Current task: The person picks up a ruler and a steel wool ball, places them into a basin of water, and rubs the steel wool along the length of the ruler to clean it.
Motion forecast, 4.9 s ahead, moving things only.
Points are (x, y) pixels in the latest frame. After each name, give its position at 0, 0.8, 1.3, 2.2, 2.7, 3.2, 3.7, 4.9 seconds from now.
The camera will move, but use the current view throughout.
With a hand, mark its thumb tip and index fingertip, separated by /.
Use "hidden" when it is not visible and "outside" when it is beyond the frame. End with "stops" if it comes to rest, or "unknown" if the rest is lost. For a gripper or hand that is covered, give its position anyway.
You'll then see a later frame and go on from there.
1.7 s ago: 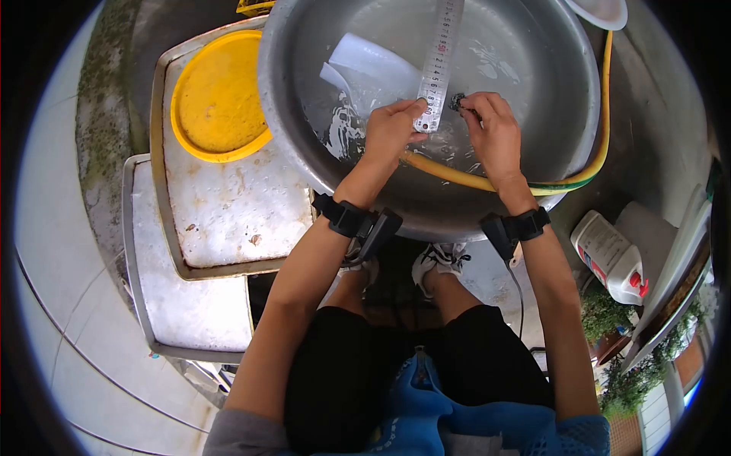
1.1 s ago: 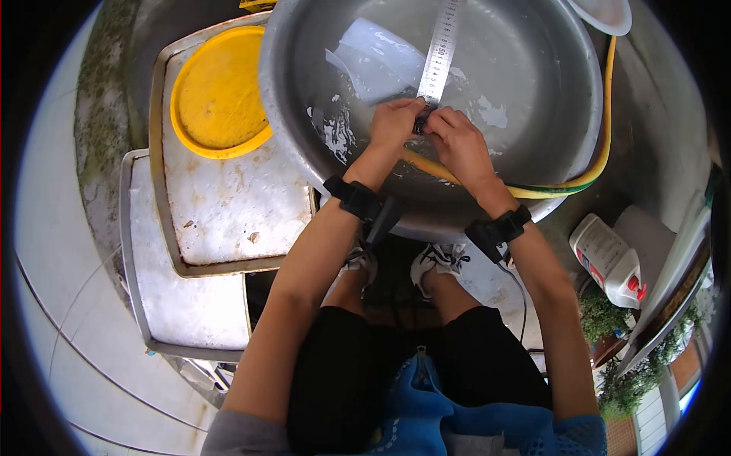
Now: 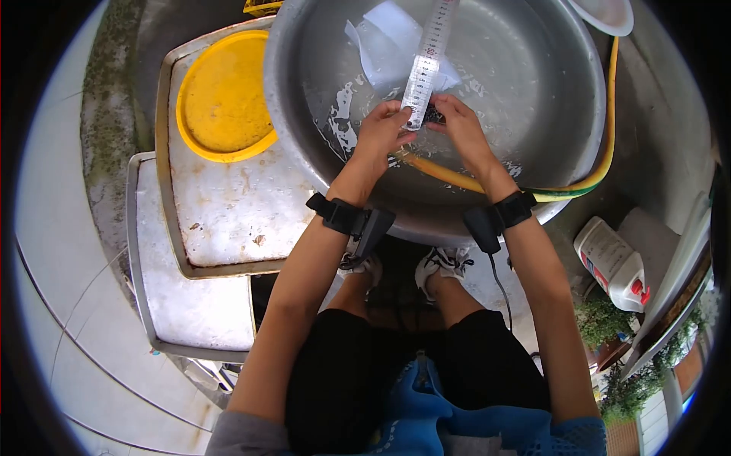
long steel ruler: (437, 25) (432, 11) (432, 15) (439, 24) (433, 22) (461, 24) (460, 24) (466, 23)
steel wool ball: (434, 113) (377, 127) (374, 125) (359, 123) (385, 133) (369, 132) (393, 130) (394, 129)
left hand: (409, 108)/(410, 108) (368, 120)/(360, 113) (384, 121)/(379, 113) (369, 120)/(364, 115) (374, 124)/(382, 126) (349, 123)/(368, 123) (383, 118)/(388, 117) (391, 120)/(395, 121)
right hand: (428, 104)/(428, 100) (396, 102)/(396, 100) (392, 104)/(393, 98) (397, 109)/(397, 102) (388, 104)/(390, 100) (391, 104)/(394, 102) (393, 100)/(397, 101) (400, 102)/(403, 100)

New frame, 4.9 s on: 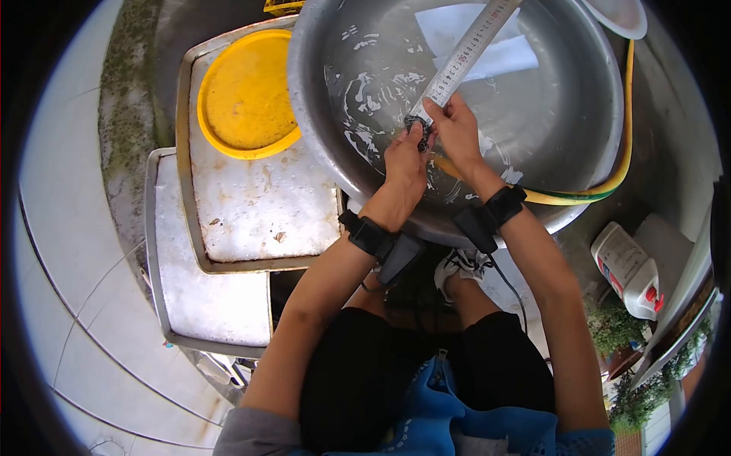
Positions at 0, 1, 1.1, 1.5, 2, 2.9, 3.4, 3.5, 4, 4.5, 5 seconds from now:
long steel ruler: (488, 25) (489, 28) (490, 29) (492, 27) (493, 26) (371, 24) (361, 26) (355, 36) (344, 45) (334, 42) (350, 31)
steel wool ball: (418, 130) (411, 126) (391, 110) (422, 104) (442, 127) (430, 76) (296, 112) (281, 150) (270, 164) (289, 129) (321, 68)
left hand: (415, 120)/(418, 122) (411, 117)/(401, 119) (387, 101)/(377, 103) (408, 96)/(398, 86) (417, 132)/(417, 127) (280, 169)/(287, 163) (302, 167)/(287, 151) (301, 168)/(287, 153) (302, 164)/(291, 156) (286, 161)/(272, 143) (301, 88)/(291, 90)
right hand: (424, 103)/(427, 101) (424, 104)/(423, 103) (424, 111)/(423, 109) (433, 113)/(426, 115) (427, 116)/(430, 116) (429, 87)/(429, 67) (304, 113)/(292, 103) (290, 152)/(280, 146) (285, 169)/(271, 167) (300, 128)/(288, 126) (330, 64)/(317, 59)

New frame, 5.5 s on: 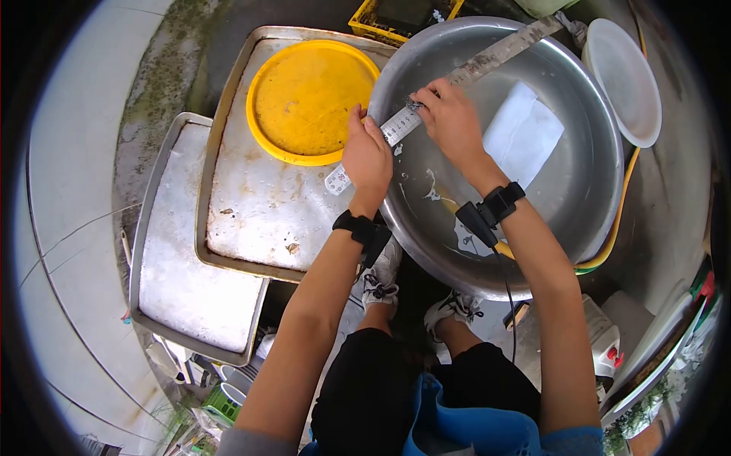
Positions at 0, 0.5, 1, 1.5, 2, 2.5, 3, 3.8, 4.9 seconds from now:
long steel ruler: (448, 83) (450, 85) (455, 82) (427, 90) (585, 228) (677, 243) (615, 183) (578, 222) (541, 234)
steel wool ball: (415, 106) (386, 95) (457, 164) (548, 183) (568, 220) (650, 204) (599, 172) (525, 153) (524, 186)
left hand: (369, 117)/(359, 107) (353, 172)/(342, 165) (391, 149)/(362, 121) (369, 144)/(359, 113) (565, 205)/(631, 209) (677, 294)/(699, 290) (600, 186)/(603, 160) (530, 160)/(514, 142) (524, 196)/(528, 185)
right hand: (421, 110)/(416, 100) (375, 105)/(382, 96) (460, 167)/(459, 154) (538, 186)/(545, 168) (562, 238)/(588, 179) (656, 207)/(659, 186) (614, 177)/(604, 174) (572, 228)/(560, 219) (534, 243)/(547, 234)

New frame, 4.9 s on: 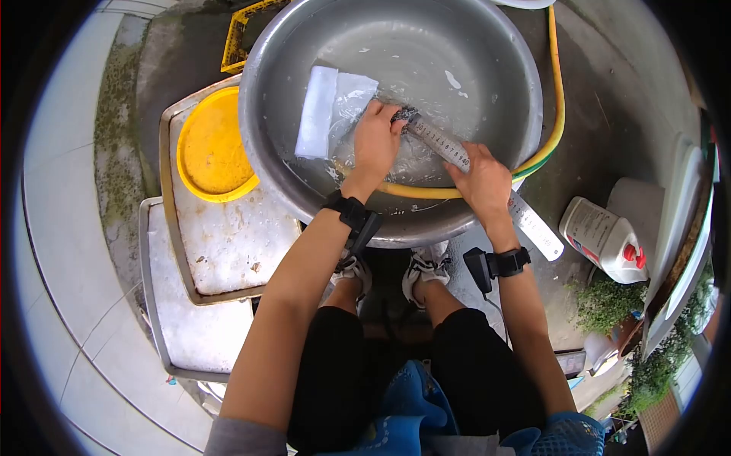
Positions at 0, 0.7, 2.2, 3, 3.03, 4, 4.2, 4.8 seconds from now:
long steel ruler: (455, 154) (466, 163) (463, 159) (458, 155) (456, 153) (466, 163) (472, 166) (461, 156)
steel wool ball: (404, 116) (452, 137) (420, 132) (371, 142) (374, 140) (475, 161) (451, 147) (515, 199)
left hand: (410, 125)/(407, 113) (450, 148)/(451, 137) (413, 135)/(423, 121) (370, 137)/(370, 133) (370, 134)/(370, 130) (462, 174)/(484, 163) (437, 158)/(455, 140) (496, 211)/(523, 206)
right hand: (451, 167)/(463, 150) (455, 171)/(479, 120) (459, 170)/(464, 138) (455, 164)/(461, 132) (451, 162)/(458, 132) (536, 158)/(536, 149) (535, 162)/(534, 150) unknown

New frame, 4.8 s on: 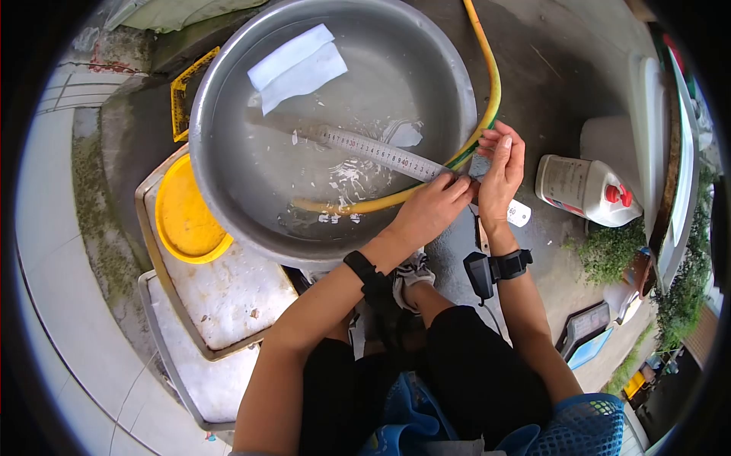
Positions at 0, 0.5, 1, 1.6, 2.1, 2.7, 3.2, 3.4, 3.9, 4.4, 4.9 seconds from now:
long steel ruler: (398, 159) (389, 154) (395, 169) (388, 167) (394, 168) (399, 167) (391, 173) (389, 171) (393, 171) (325, 202) (300, 214)
steel wool ball: (466, 182) (310, 160) (328, 150) (344, 137) (304, 134) (278, 175) (334, 153) (325, 142) (290, 144) (230, 200) (198, 242)
left hand: (450, 201)/(476, 186) (315, 165)/(313, 160) (325, 157)/(328, 138) (335, 147)/(338, 128) (299, 139)/(300, 120) (277, 181)/(273, 173) (330, 164)/(332, 146) (319, 151)/(321, 133) (287, 153)/(285, 137) (230, 198)/(222, 187) (195, 244)/(195, 237)

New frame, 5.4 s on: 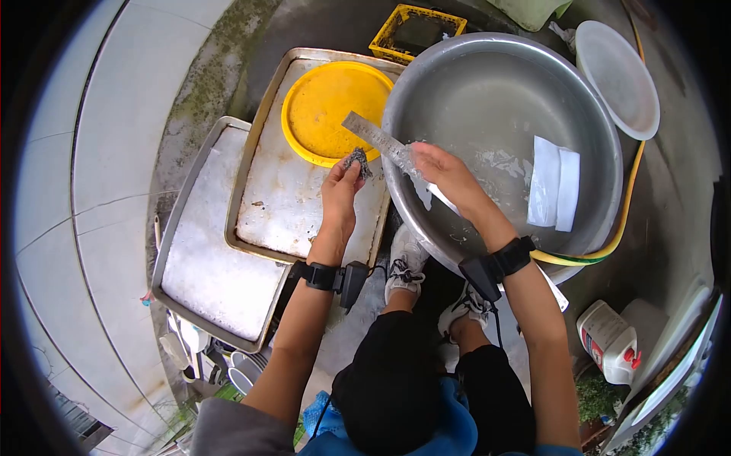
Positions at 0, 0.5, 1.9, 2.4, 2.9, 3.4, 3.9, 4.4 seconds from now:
long steel ruler: (448, 197) (455, 200) (558, 241) (556, 248) (555, 248) (552, 252) (551, 247) (557, 252)
steel wool ball: (358, 162) (375, 127) (542, 203) (484, 139) (510, 162) (495, 153) (538, 207) (481, 153)
left hand: (356, 162)/(357, 156) (371, 132)/(377, 116) (528, 206)/(547, 198) (476, 144)/(486, 130) (505, 167)/(516, 156) (486, 154)/(499, 144) (524, 203)/(540, 193) (476, 161)/(483, 147)
right hand: (415, 162)/(413, 149) (427, 196)/(429, 162) (539, 226)/(556, 204) (535, 240)/(552, 217) (532, 238)/(551, 214) (531, 241)/(549, 218) (530, 232)/(548, 210) (537, 243)/(554, 219)

